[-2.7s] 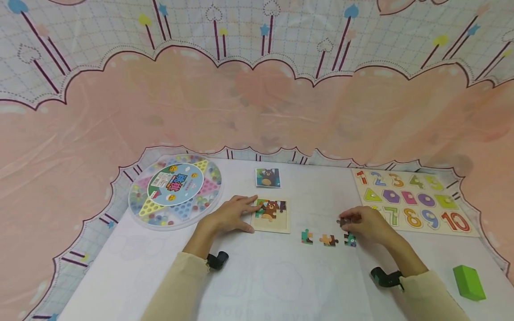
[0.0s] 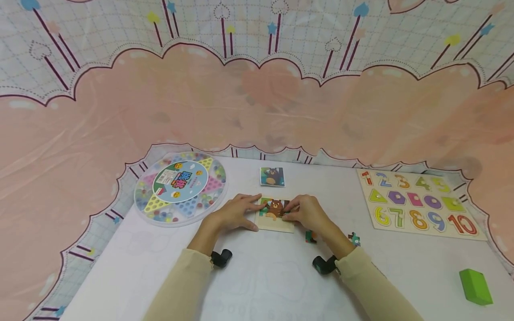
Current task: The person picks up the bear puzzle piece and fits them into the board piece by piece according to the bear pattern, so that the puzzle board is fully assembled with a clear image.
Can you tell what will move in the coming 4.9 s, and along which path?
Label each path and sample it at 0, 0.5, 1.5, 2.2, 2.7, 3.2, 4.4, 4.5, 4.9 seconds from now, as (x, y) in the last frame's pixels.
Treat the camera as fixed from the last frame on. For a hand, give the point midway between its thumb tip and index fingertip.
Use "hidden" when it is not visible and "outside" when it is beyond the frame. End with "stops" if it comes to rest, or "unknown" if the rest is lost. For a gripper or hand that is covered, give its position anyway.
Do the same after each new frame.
teal corner puzzle piece: (310, 236) (310, 236) (310, 236) (310, 236) (310, 236) (310, 237) (297, 226) (295, 226) (278, 218)
right hand: (278, 215) (278, 215) (281, 217) (304, 221) (305, 236) (304, 239) (293, 228) (290, 227) (273, 220)

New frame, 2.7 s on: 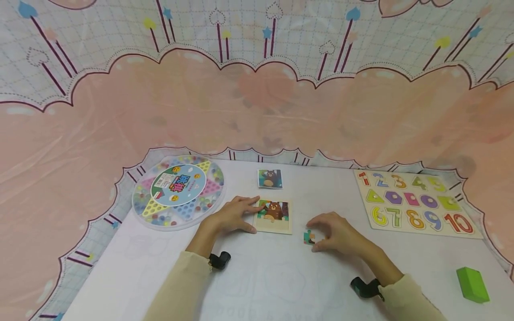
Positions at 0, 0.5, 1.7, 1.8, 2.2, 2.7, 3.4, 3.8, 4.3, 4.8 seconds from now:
teal corner puzzle piece: (308, 237) (309, 238) (295, 228) (293, 227) (277, 220) (264, 221) stops
right hand: (304, 237) (302, 241) (291, 230) (288, 228) (271, 222) (259, 223) stops

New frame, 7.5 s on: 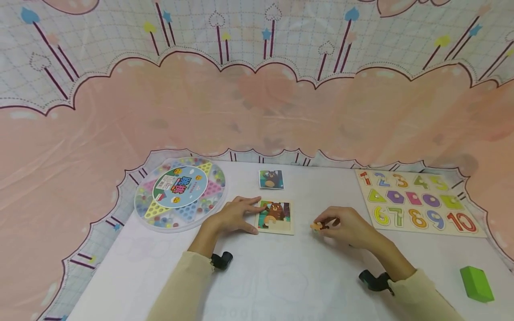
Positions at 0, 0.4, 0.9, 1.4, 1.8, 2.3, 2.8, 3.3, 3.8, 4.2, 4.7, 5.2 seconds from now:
orange and brown puzzle piece: (320, 226) (300, 217) (277, 220) (273, 221) stops
right hand: (311, 228) (291, 220) (269, 224) (265, 227) (265, 226) (266, 225) (267, 224) (271, 224) (311, 220) (338, 235) (343, 241) (343, 241)

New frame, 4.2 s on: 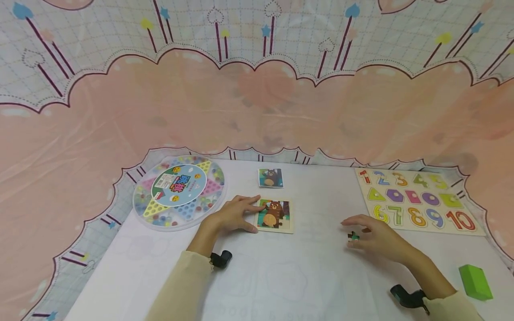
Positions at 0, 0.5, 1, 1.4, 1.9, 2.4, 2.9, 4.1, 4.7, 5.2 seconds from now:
green and dark corner puzzle piece: (353, 236) (354, 238) (353, 238) (353, 238) (340, 227) (317, 220) (293, 224) (285, 224) stops
right hand: (337, 233) (342, 239) (342, 239) (342, 239) (331, 228) (309, 223) (285, 227) (275, 226) stops

